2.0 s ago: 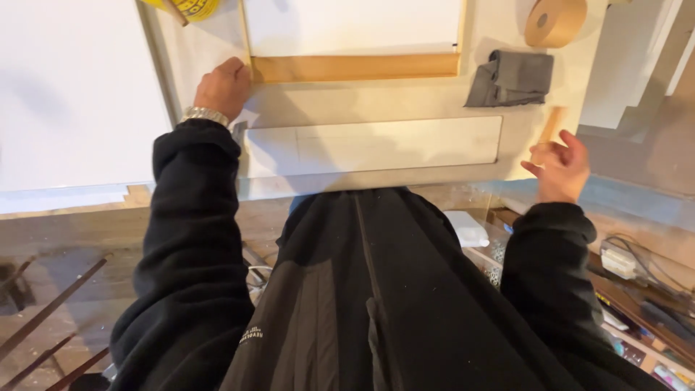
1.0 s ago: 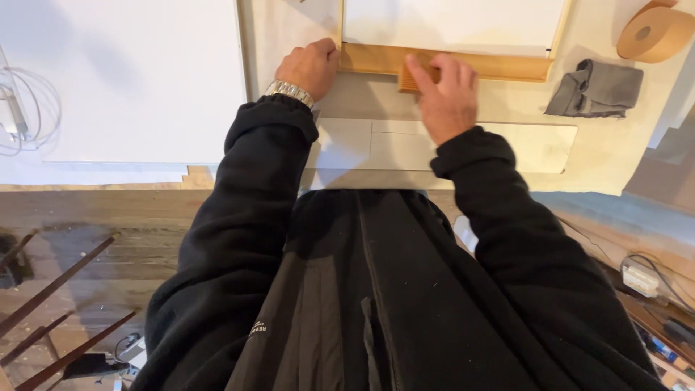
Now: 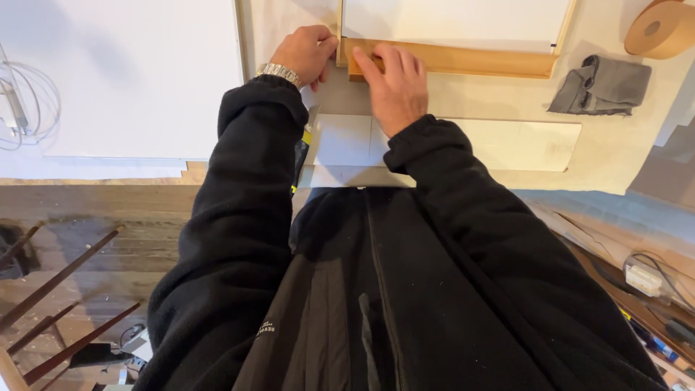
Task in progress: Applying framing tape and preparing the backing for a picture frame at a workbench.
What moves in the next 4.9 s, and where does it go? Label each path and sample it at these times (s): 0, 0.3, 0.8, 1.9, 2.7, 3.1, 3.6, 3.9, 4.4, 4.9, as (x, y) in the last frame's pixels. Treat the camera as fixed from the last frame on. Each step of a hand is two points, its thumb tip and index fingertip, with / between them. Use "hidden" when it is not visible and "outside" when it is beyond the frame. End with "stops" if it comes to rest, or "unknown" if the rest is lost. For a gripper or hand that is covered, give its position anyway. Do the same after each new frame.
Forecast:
small wooden block: (367, 67) (356, 63) (396, 75) (496, 84) (361, 60) (393, 68) (455, 71) (485, 75) (493, 76) (431, 65)
left hand: (334, 39)/(334, 53) (336, 38)/(333, 58) (332, 41)/(329, 62) (313, 39)/(312, 63) (338, 37)/(337, 56) (335, 40)/(334, 58) (325, 38)/(322, 61) (324, 38)/(321, 62) (322, 37)/(320, 59) (336, 37)/(330, 43)
right hand: (374, 74)/(358, 49) (364, 70)/(348, 49) (402, 74)/(387, 56) (506, 82)/(495, 67) (376, 65)/(362, 49) (404, 67)/(397, 56) (464, 71)/(460, 60) (488, 81)/(495, 64) (498, 85)/(507, 66) (432, 77)/(441, 60)

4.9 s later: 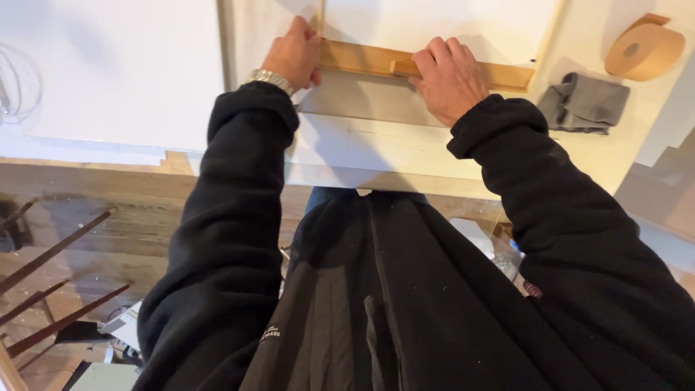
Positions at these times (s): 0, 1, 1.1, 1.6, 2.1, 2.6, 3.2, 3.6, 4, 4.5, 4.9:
small wooden block: (410, 68) (325, 62) (329, 58) (437, 72) (464, 79) (445, 56) (450, 69) (347, 55) (323, 45) (337, 27) (336, 32)
left hand: (316, 35)/(311, 41) (312, 40)/(308, 45) (312, 39)/(309, 45) (297, 35)/(297, 42) (286, 33)/(284, 42) (288, 32)/(284, 42) (295, 38)/(291, 45) (296, 37)/(295, 44) (296, 37)/(292, 40) (321, 28)/(345, 13) (321, 27)/(344, 9)
right hand: (411, 81)/(420, 64) (342, 62)/(341, 61) (348, 59)/(347, 60) (428, 91)/(454, 65) (455, 96)/(483, 75) (446, 60)/(430, 39) (454, 88)/(455, 56) (357, 74)/(352, 40) (337, 70)/(332, 27) (496, 82)/(521, 55) (503, 80)/(516, 59)

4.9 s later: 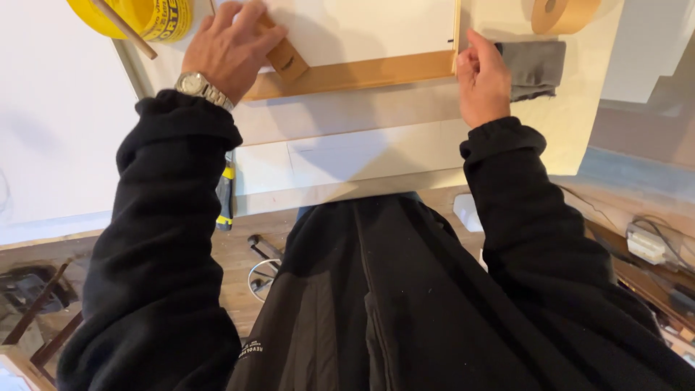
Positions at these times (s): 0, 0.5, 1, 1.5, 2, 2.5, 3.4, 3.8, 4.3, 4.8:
small wooden block: (280, 52) (355, 65) (441, 52) outside hidden hidden hidden hidden hidden hidden
grey folded cloth: (532, 70) (532, 70) (532, 70) (532, 70) (534, 57) (439, 64) (261, 82) (399, 66) (351, 83) (219, 106)
left hand: (265, 51)/(281, 28) (346, 81)/(341, 48) (432, 73)/(432, 33) (417, 24)/outside outside (216, 84)/(205, 94) (226, 70)/(234, 81) (216, 69)/(223, 81) (208, 68)/(219, 82) (222, 69)/(225, 76)
right hand: (464, 56)/(471, 31) (478, 41)/(474, 25) (486, 42)/(475, 28) (528, 89)/(559, 50) (514, 92)/(538, 43) (444, 79)/(452, 61) (282, 97)/(281, 78) (411, 78)/(409, 57) (359, 80)/(360, 72) (239, 90)/(231, 87)

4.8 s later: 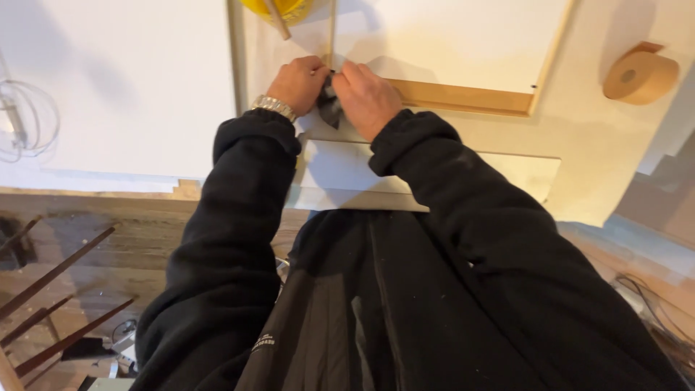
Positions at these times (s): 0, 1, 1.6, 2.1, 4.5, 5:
grey folded cloth: (330, 104) (573, 124) (598, 161) stops
wooden picture frame with white backing: (443, 46) (443, 46) (443, 46) (443, 46) hidden (478, 17)
left hand: (327, 69)/(324, 75) (327, 66)/(320, 72) (331, 65)/(326, 80) (350, 79)/(349, 80) (443, 144)/(422, 120) (448, 92)/(430, 62)
right hand: (348, 94)/(344, 89) (571, 129)/(575, 111) (527, 124)/(541, 116) (520, 121)/(532, 117) unknown

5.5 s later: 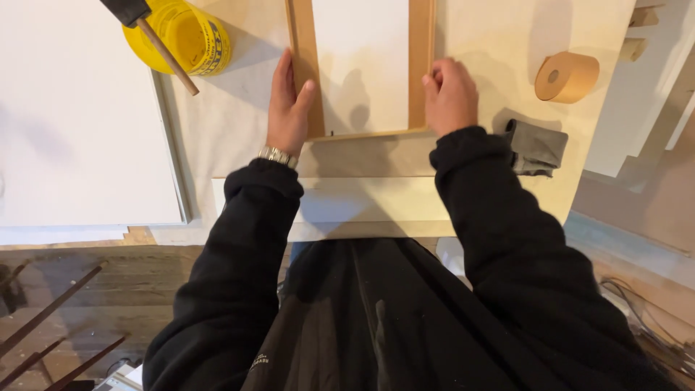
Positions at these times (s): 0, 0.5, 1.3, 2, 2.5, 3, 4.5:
wooden picture frame with white backing: (362, 56) (348, 74) (349, 107) stops
roll of brown framing tape: (566, 77) (566, 77) (566, 77) (475, 145) (348, 191) (306, 181) (300, 182)
left hand: (312, 83)/(288, 49) (294, 176)/(287, 132) (292, 161)/(290, 125) (377, 202)/(364, 173) (316, 172)/(311, 150) (286, 153)/(272, 133) (285, 152)/(269, 133)
right hand: (427, 77)/(435, 73) (409, 169)/(416, 138) (425, 154)/(436, 135) (463, 137)/(479, 113) (349, 188)/(357, 154) (321, 172)/(327, 143) (319, 172)/(324, 145)

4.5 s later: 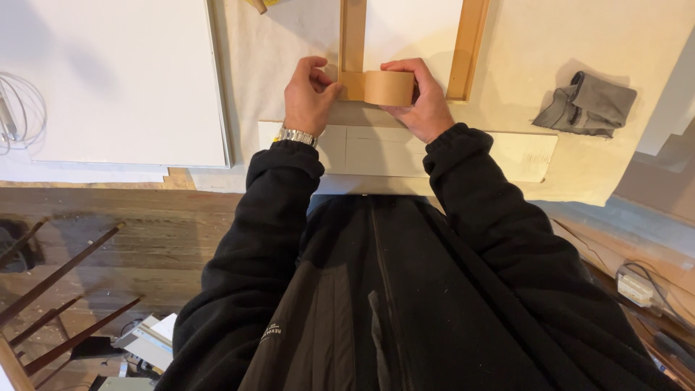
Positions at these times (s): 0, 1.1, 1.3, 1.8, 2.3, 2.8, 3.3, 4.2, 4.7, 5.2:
roll of brown framing tape: (388, 88) (507, 95) (508, 94) (505, 93) (496, 91) (500, 93) (431, 86) (500, 79) (507, 90) (507, 90)
left hand: (338, 86)/(323, 64) (339, 87)/(321, 67) (339, 88)/(321, 67) (340, 88)/(323, 67) (341, 88)/(325, 68) (343, 88)/(327, 70) (295, 128)/(290, 120) (434, 144)/(452, 129) (465, 125)/(468, 119) (465, 126)/(470, 119)
right hand: (379, 105)/(389, 74) (491, 109)/(508, 82) (490, 107)/(508, 81) (491, 105)/(507, 78) (494, 108)/(508, 79) (496, 107)/(511, 79) (435, 88)/(411, 45) (500, 72)/(487, 102) (517, 117)/(512, 125) (489, 128)/(496, 126)

